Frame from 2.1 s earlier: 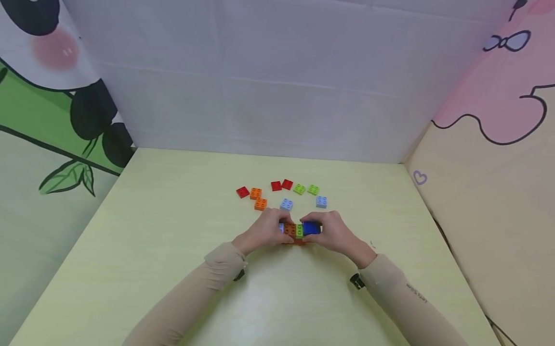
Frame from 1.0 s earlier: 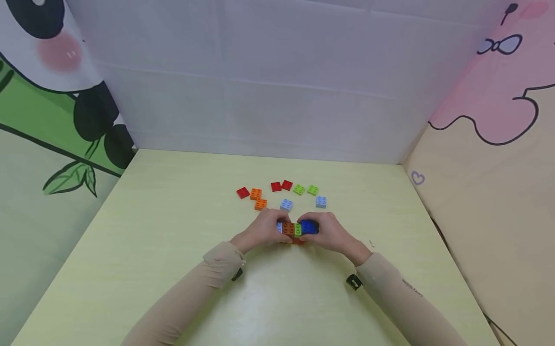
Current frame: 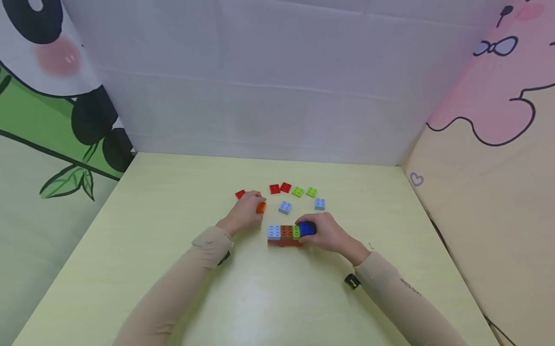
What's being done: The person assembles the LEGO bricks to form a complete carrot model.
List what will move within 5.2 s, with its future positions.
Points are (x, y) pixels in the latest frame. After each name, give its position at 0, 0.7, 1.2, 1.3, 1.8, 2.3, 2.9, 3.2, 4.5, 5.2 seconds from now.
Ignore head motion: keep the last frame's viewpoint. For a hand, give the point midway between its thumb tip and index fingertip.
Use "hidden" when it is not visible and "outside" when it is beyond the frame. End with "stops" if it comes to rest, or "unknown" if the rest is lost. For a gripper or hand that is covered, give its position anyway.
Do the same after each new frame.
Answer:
orange square LEGO brick: (261, 208) (263, 212) (268, 209) (269, 209) (276, 218) (279, 224) (281, 226) stops
left hand: (257, 207) (259, 212) (266, 210) (267, 209) (275, 217) (279, 225) (279, 229) stops

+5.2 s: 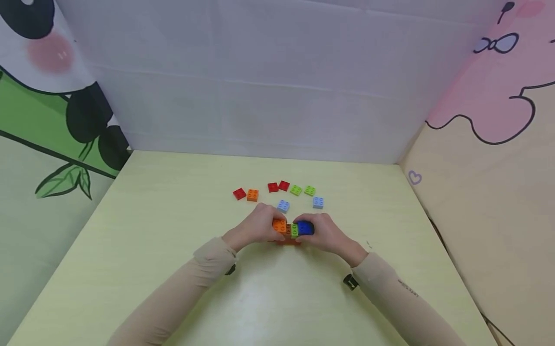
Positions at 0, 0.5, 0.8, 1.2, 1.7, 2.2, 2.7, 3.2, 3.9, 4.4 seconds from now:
light blue square LEGO brick: (283, 206) (283, 206) (283, 206) (283, 206) (283, 206) (283, 206) (282, 209) (282, 205) (289, 218) (291, 222)
left hand: (279, 231) (278, 230) (281, 228) (269, 200) (251, 192) (272, 201) (278, 208) (279, 204) (287, 218) (289, 224)

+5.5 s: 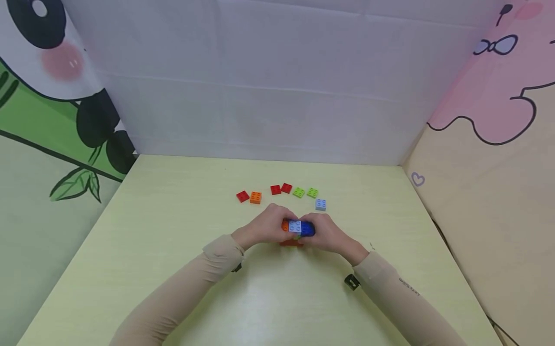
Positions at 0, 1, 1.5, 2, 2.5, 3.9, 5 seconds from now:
right hand: (289, 233) (289, 233) (289, 233) (289, 233) (289, 234) (314, 199) (310, 206)

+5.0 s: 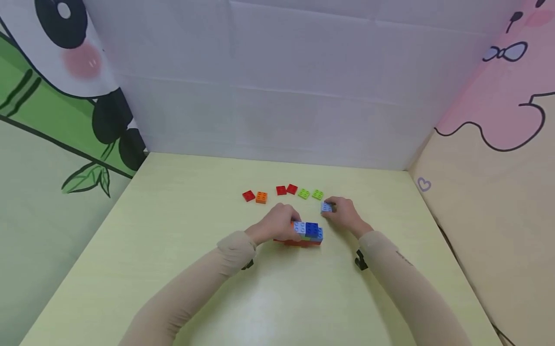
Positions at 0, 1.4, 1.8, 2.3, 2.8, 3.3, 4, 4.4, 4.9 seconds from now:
light blue square LEGO brick: (327, 207) (309, 222) stops
right hand: (315, 207) (296, 223) (295, 224) stops

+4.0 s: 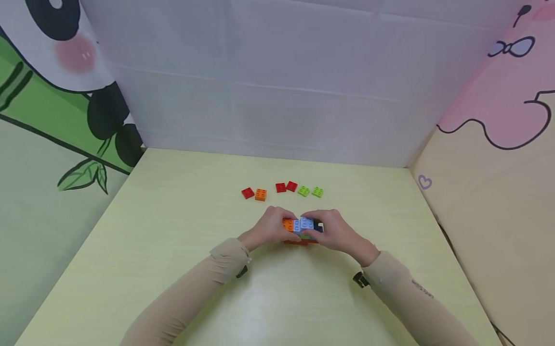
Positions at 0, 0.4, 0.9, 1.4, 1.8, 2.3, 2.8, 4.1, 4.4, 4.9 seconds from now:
orange square LEGO brick: (261, 194) (261, 194) (261, 194) (261, 194) (261, 194) (262, 195) (264, 197) (290, 213) (292, 216) (294, 220)
left hand: (293, 231) (292, 230) (293, 230) (290, 223) (265, 194) (258, 195) (260, 197) (286, 213) (288, 216) (290, 220)

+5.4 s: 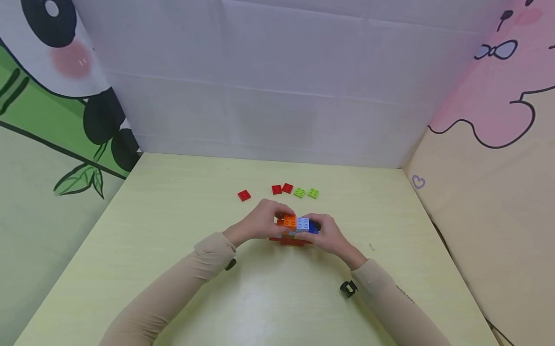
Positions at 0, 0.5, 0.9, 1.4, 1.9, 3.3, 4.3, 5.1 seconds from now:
right hand: (288, 229) (289, 228) (289, 228) (290, 228) (290, 228) (300, 199) (281, 189) (289, 186)

